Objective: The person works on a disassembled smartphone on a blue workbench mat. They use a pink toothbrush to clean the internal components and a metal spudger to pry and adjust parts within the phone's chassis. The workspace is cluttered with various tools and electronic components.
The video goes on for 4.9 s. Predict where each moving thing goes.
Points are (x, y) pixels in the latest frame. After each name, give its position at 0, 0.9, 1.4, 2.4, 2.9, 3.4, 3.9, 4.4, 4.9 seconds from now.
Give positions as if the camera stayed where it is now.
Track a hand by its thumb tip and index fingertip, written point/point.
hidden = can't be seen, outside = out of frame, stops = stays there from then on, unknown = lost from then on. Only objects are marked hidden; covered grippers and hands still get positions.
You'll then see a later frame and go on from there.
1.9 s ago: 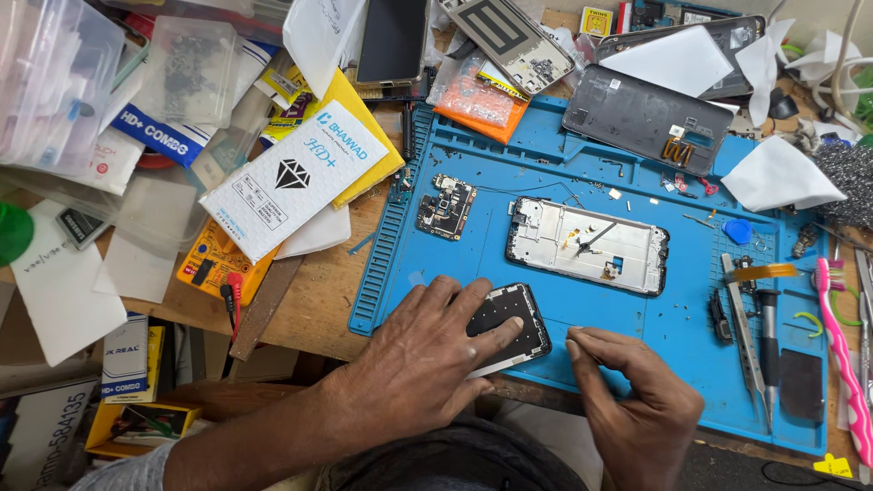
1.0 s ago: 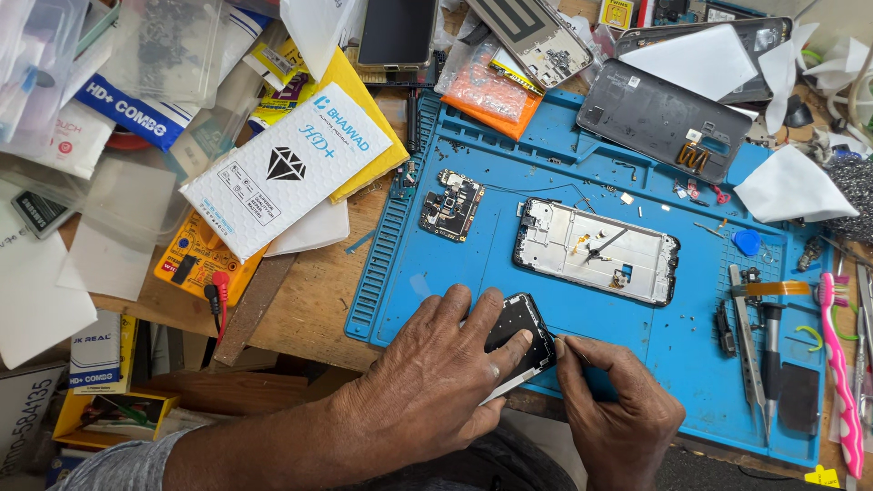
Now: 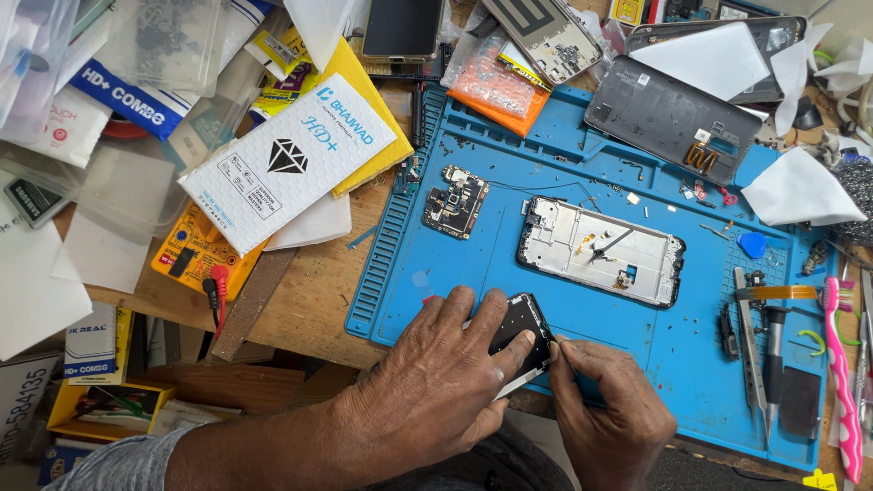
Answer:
right hand: (554, 351)/(566, 348) (542, 357)/(552, 352) (550, 350)/(560, 349) (547, 351)/(553, 345) (547, 354)/(553, 342) (540, 351)/(545, 341) (559, 338)/(572, 328) (562, 324)/(571, 307) (561, 324)/(571, 307)

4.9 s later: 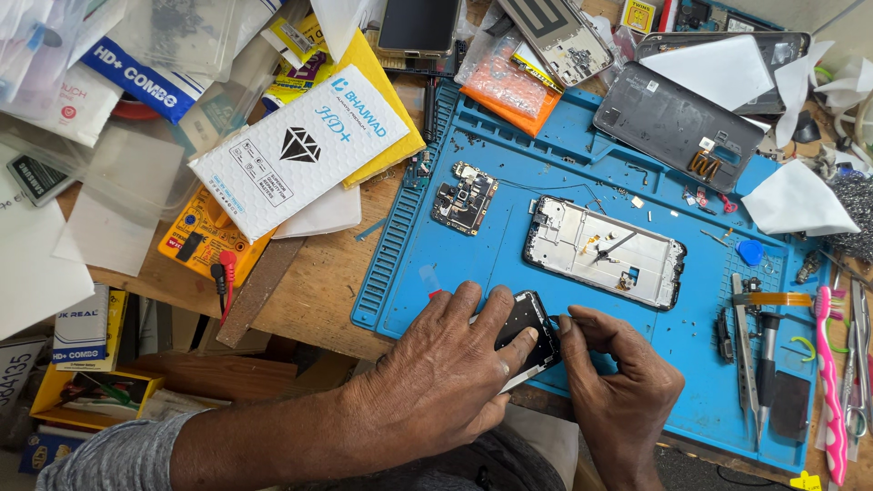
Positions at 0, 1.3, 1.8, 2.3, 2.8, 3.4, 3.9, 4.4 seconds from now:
small metal scalpel blade: hidden hidden (568, 318) (565, 319) (570, 325) (568, 326) (569, 323) (597, 334)
right hand: (567, 325)/(577, 308) (567, 328)/(584, 296) (581, 317)/(596, 283) (582, 318)/(594, 279) (583, 318)/(585, 277) (579, 319)/(577, 279) (580, 319)/(580, 278) (592, 341)/(597, 322)

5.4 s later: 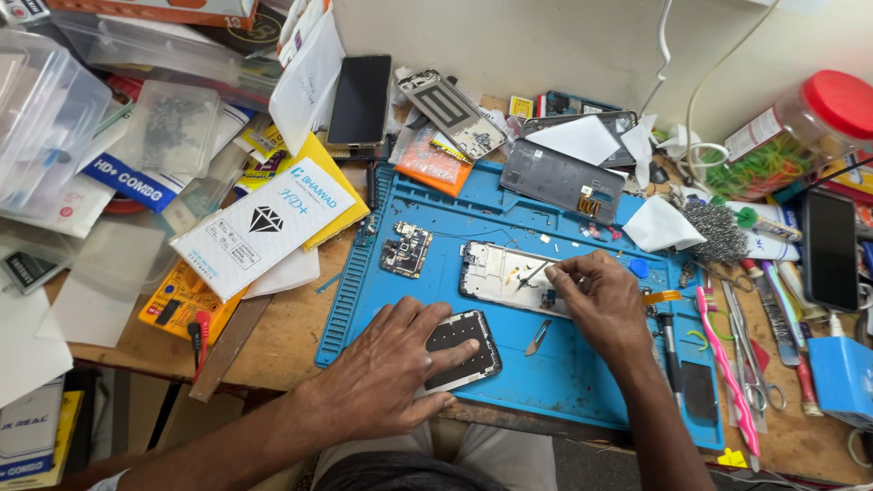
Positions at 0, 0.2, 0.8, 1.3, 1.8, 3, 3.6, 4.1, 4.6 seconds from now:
black and silver phone frame with black pads: (456, 352) (457, 353) (458, 345) (451, 350) (452, 354) (422, 377) (443, 358) (492, 314) (495, 307)
left hand: (447, 403)/(470, 344) (448, 406)/(468, 347) (447, 399)/(466, 332) (445, 402)/(460, 336) (450, 400)/(471, 337) (403, 333)/(469, 330) (413, 317)/(478, 310) (463, 267)/(521, 264) (463, 262)/(508, 252)
right hand: (550, 273)/(558, 273) (546, 278)/(552, 271) (566, 349)/(543, 331) (571, 353)/(535, 326) (556, 358)/(544, 338) (595, 339)/(598, 327) (576, 354)/(572, 327) (573, 361)/(565, 333) (547, 340)/(551, 317)

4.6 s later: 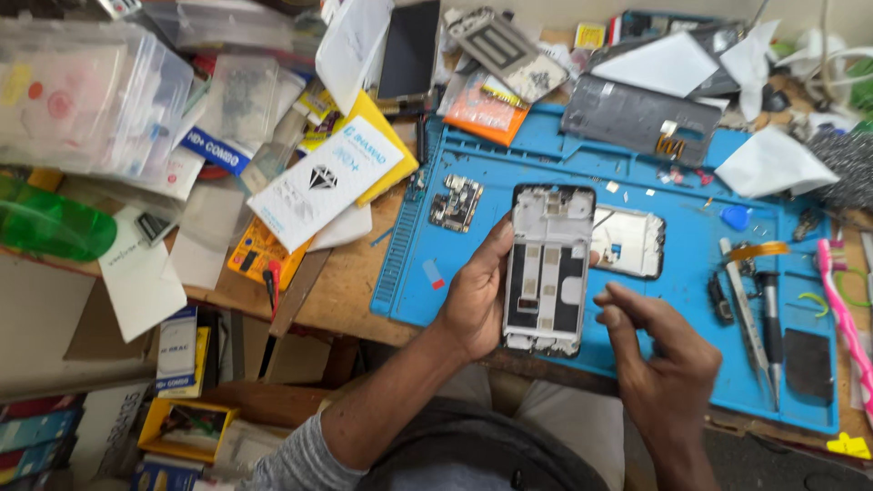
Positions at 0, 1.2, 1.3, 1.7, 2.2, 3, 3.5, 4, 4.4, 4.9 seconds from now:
black and silver phone frame with black pads: (548, 270) (553, 270) (552, 272) (527, 302) (518, 303) (520, 299) (520, 299) (530, 304) stops
long metal tweezers: (746, 310) (746, 310) (746, 310) (746, 310) (758, 312) (847, 427) (724, 476) (695, 409) (694, 405) (690, 397)
left hand: (510, 219)/(565, 207) (515, 232)/(541, 206) (510, 237)/(525, 203) (485, 329)/(488, 227) (486, 333)/(479, 246) (539, 399)/(551, 377) (598, 460)/(595, 446) (527, 347)/(547, 271) (525, 342)/(547, 267) (526, 339)/(541, 269)
right hand: (610, 309)/(617, 283) (589, 310)/(600, 270) (595, 312)/(599, 272) (610, 290)/(598, 262) (790, 366)/(803, 339) (834, 407)/(834, 398) (651, 461)/(671, 445) (640, 369)/(653, 344) (629, 373)/(634, 350) (624, 373)/(629, 349)

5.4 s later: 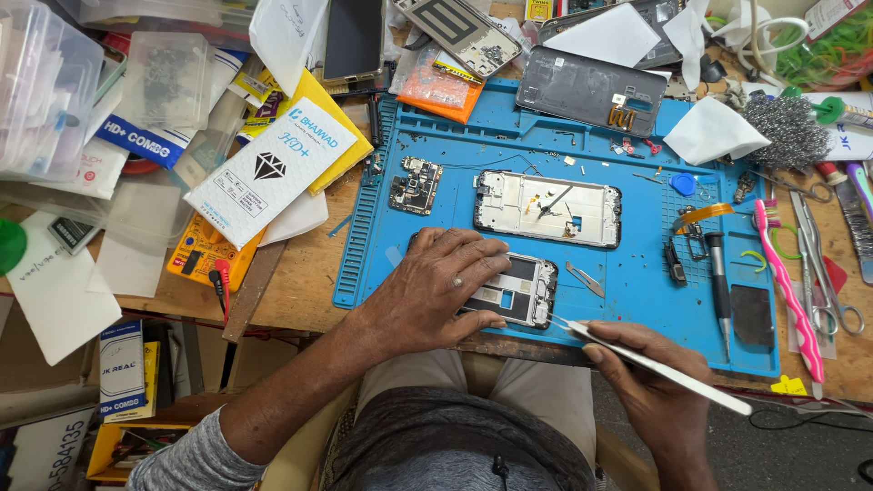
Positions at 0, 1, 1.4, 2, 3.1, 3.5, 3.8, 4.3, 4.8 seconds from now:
long metal tweezers: (653, 366) (646, 392) (645, 384) (645, 378) (615, 397) (641, 386) (636, 384) (620, 389) (622, 387)
right hand: (596, 348)/(599, 325) (593, 363)/(600, 339) (588, 357)/(592, 334) (586, 355)/(589, 331) (570, 365)/(582, 346) (588, 358)/(595, 335) (582, 354)/(584, 333) (569, 354)/(572, 329) (571, 353)/(573, 329)

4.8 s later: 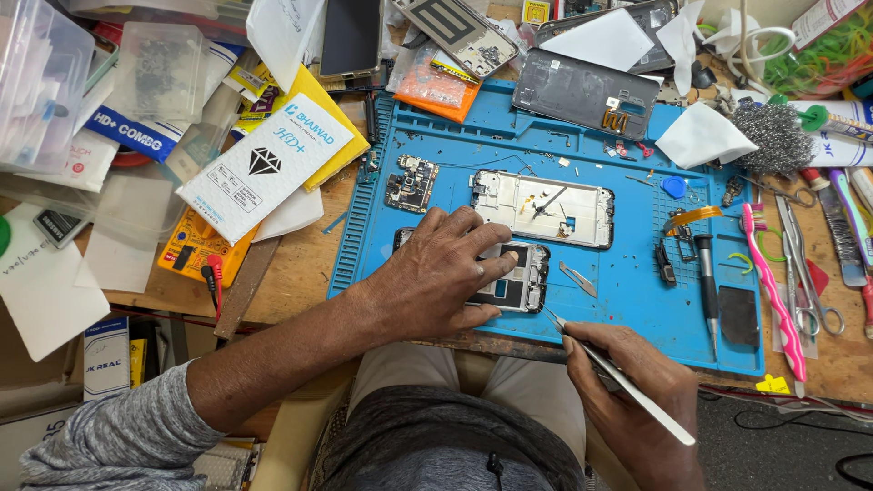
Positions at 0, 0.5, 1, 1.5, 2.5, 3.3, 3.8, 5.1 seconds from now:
long metal tweezers: (621, 379) (618, 390) (595, 408) (591, 400) (607, 396) stops
right hand: (570, 346)/(573, 323) (568, 352)/(575, 330) (556, 362)/(566, 347) (556, 361)/(566, 345) (567, 358)/(576, 342) stops

